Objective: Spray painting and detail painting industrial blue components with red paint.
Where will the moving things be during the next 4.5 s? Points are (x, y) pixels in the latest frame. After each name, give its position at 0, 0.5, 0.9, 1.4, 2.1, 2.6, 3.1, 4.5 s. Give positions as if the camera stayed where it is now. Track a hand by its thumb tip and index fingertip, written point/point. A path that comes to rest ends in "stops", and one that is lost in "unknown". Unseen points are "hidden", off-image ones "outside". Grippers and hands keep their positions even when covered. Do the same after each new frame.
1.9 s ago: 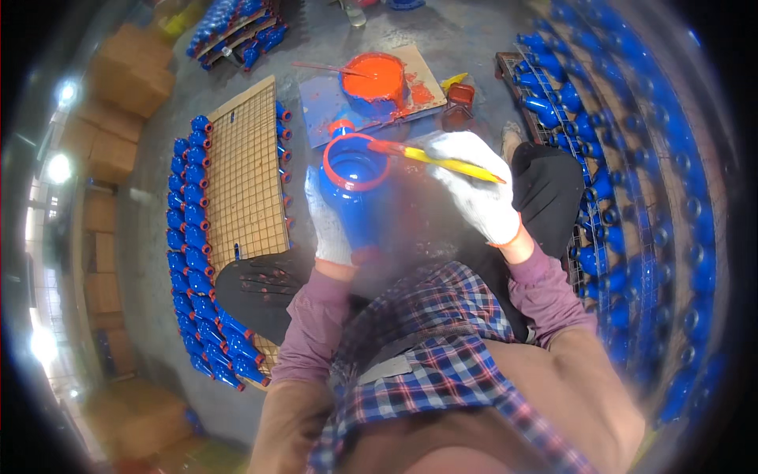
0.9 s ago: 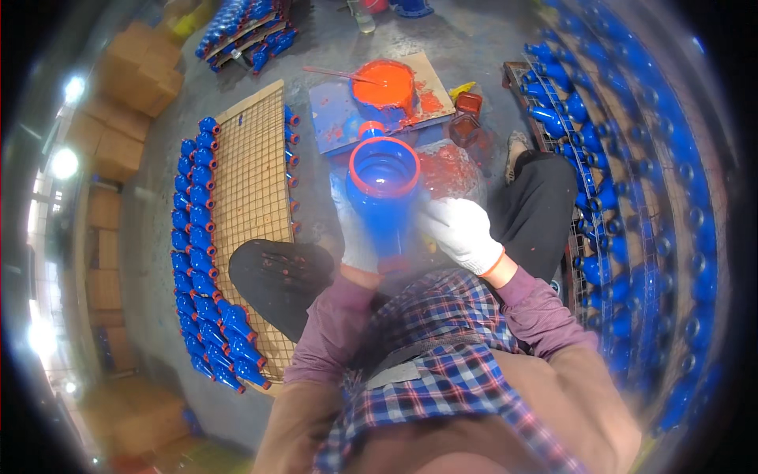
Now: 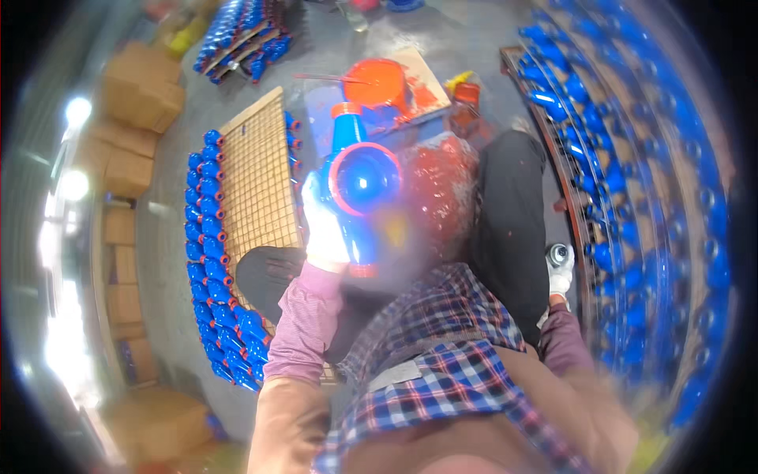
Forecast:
blue valve housing with red rims: (358, 193) (364, 182) (362, 188) (359, 190) (366, 201) (366, 196) (382, 201) (356, 178)
yellow-handled paintbrush: (394, 231) (396, 222) (387, 227) (385, 231) (358, 200) (337, 176) (327, 180) hidden
spray paint can: (558, 257) (505, 189) (447, 218) (463, 269) (442, 213) (470, 213) (464, 198) hidden
left hand: (307, 173)/(339, 157) (322, 161)/(359, 145) (318, 168)/(357, 155) (317, 170)/(357, 160) (325, 178)/(363, 167) (367, 209)/(357, 167) (402, 232)/(362, 172) (315, 174)/(347, 158)
right hand: (547, 255)/(573, 241) (490, 214)/(503, 142) (443, 242)/(407, 177) (450, 282)/(445, 213) (436, 229)/(394, 187) (457, 235)/(432, 156) (451, 219)/(413, 143) (562, 259)/(580, 245)

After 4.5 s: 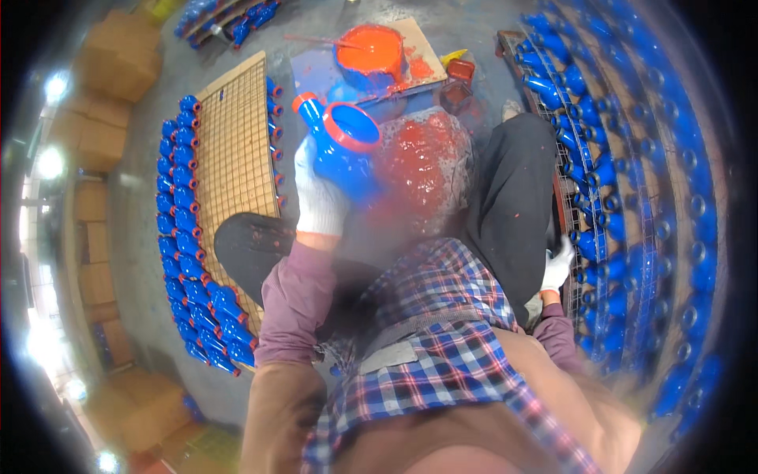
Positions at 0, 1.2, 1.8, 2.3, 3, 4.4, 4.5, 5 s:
blue valve housing with red rims: (345, 148) (363, 160) (377, 165) (376, 165) (377, 166) (220, 260) stops
yellow-handled paintbrush: hidden (515, 123) (493, 176) (496, 139) (483, 135) (457, 59) (454, 59) (437, 77)
left hand: (301, 141)/(336, 125) (386, 195)/(341, 131) (398, 200)/(366, 138) (393, 199)/(358, 139) (391, 201)/(364, 143) (206, 262)/(210, 243) (226, 254)/(221, 247) (239, 260)/(217, 266)
right hand: (546, 246)/(565, 234) (512, 136)/(516, 118) (472, 192)/(469, 152) (480, 153)/(483, 124) (464, 148)/(465, 116) (460, 68)/(455, 53) (458, 69)/(454, 54) (438, 73)/(439, 63)

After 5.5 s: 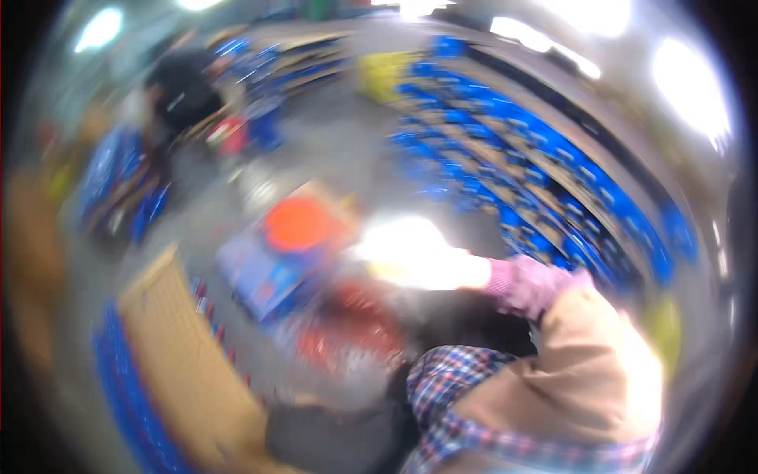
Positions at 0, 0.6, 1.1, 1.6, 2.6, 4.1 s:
yellow-handled paintbrush: (480, 175) (567, 126) (436, 40) (418, 37) (350, 183) hidden
blue valve housing with bare metal rims: (448, 49) (448, 49) (448, 49) (441, 44) (406, 309) (386, 366)
left hand: (227, 467)/outside (230, 387)/(212, 398) (277, 346)/(236, 330) (263, 374)/(229, 355) (352, 322)/(351, 277) (402, 388)/(379, 370)
right hand: (378, 273)/(357, 255) (556, 146)/(553, 131) (434, 53)/(433, 51) (415, 48)/(418, 49) (382, 235)/(349, 205) (315, 253)/(319, 241)

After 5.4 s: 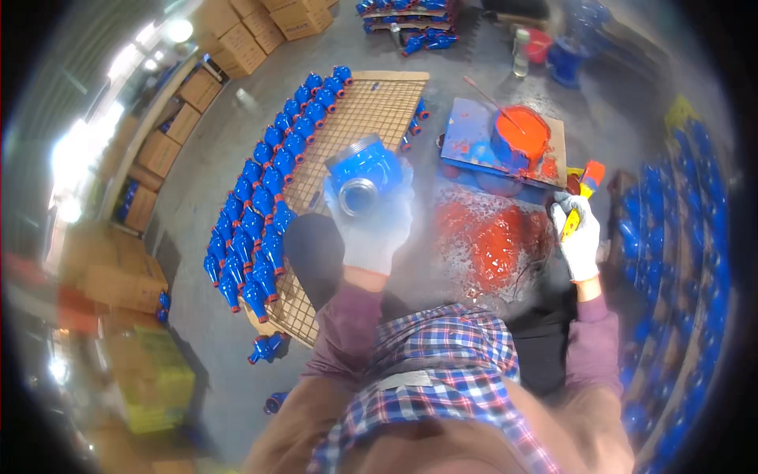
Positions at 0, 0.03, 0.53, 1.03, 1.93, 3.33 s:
yellow-handled paintbrush: (579, 201) (580, 203) (578, 208) (575, 213) (568, 158) hidden
blue valve housing with bare metal rims: (365, 178) (366, 176) (390, 165) (396, 179) (409, 156) (448, 133)
left hand: (331, 175)/(376, 154) (336, 175)/(380, 154) (367, 169)/(412, 150) (338, 166)/(399, 152) (371, 134)/(405, 132) (406, 114)/(429, 112)
right hand: (556, 209)/(564, 207) (556, 210)/(564, 208) (554, 216)/(562, 211) (565, 219)/(567, 207) (565, 155)/(568, 150) (568, 151)/(568, 140)

